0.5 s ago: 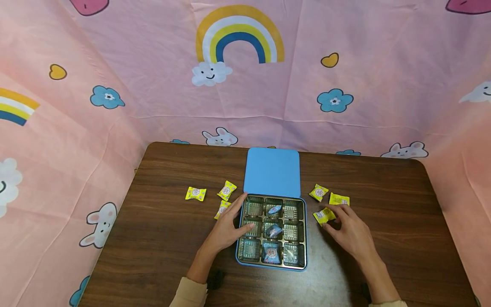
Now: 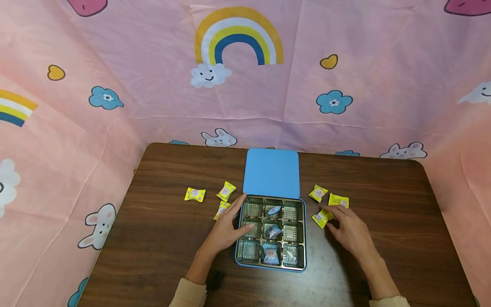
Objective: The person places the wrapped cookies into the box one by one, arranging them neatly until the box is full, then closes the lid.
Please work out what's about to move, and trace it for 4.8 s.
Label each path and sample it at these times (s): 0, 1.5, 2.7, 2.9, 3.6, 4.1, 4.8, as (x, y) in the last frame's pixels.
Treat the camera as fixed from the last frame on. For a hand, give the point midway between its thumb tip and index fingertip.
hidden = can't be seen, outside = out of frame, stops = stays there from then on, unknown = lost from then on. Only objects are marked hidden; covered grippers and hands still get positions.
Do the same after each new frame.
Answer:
yellow wrapped cookie: (322, 218) (323, 214) (311, 208) (306, 207) (296, 208) (294, 210) (293, 214)
right hand: (317, 216) (317, 218) (304, 210) (300, 210) (290, 210) (287, 211) (299, 210)

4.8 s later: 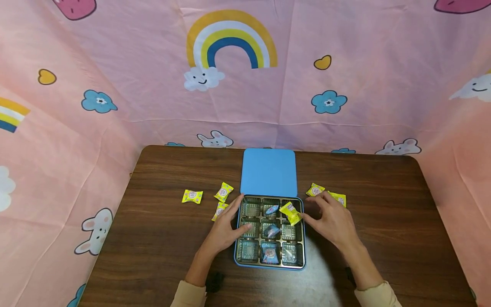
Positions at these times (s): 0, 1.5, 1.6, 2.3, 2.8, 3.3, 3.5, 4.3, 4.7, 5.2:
right hand: (296, 208) (316, 199) (317, 199) (321, 199) (327, 199) (328, 200) (328, 200) (329, 202) stops

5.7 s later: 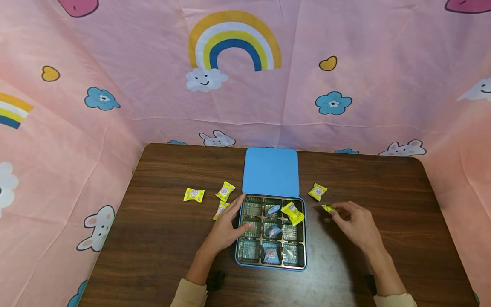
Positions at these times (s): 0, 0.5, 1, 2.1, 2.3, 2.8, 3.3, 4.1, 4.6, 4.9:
yellow wrapped cookie: (329, 209) (328, 211) (318, 218) (303, 233) (301, 233) (297, 234) (292, 232) stops
right hand: (325, 210) (322, 212) (312, 218) (295, 236) (292, 235) (288, 235) (291, 235) (304, 220) (310, 212) (312, 209)

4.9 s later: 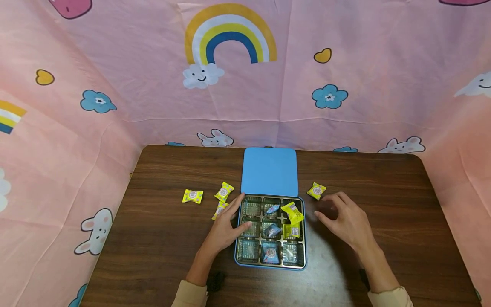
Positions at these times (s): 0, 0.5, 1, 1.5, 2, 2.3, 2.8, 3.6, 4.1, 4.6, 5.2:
yellow wrapped cookie: (317, 191) (317, 191) (317, 191) (317, 191) (315, 193) (315, 194) (318, 196) (317, 196) (320, 198) (321, 202) (321, 210)
right hand: (312, 208) (313, 202) (315, 199) (315, 196) (309, 193) (309, 195) (309, 198) (311, 198) (313, 199) (313, 203) (313, 209)

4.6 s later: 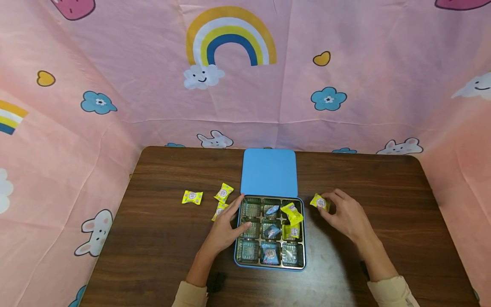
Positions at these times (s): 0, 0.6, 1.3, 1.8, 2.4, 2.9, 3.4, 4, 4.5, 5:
yellow wrapped cookie: (320, 203) (321, 210) (317, 224) (311, 234) (306, 243) (301, 251) (300, 255) (293, 253) stops
right hand: (313, 204) (312, 209) (308, 223) (302, 233) (297, 244) (291, 251) (290, 253) (288, 254) (288, 251) (289, 242)

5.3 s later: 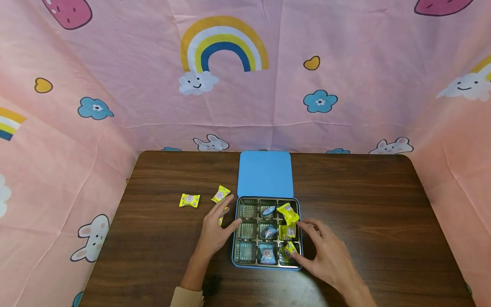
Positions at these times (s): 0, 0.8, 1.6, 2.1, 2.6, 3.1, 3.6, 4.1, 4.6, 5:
yellow wrapped cookie: (222, 216) (222, 216) (222, 216) (222, 216) (219, 214) (219, 213) (220, 213) (220, 210) (224, 208) (227, 207)
left hand: (229, 207) (218, 206) (213, 207) (212, 208) (213, 210) (214, 210) (212, 208) (212, 207) (216, 204) (219, 203)

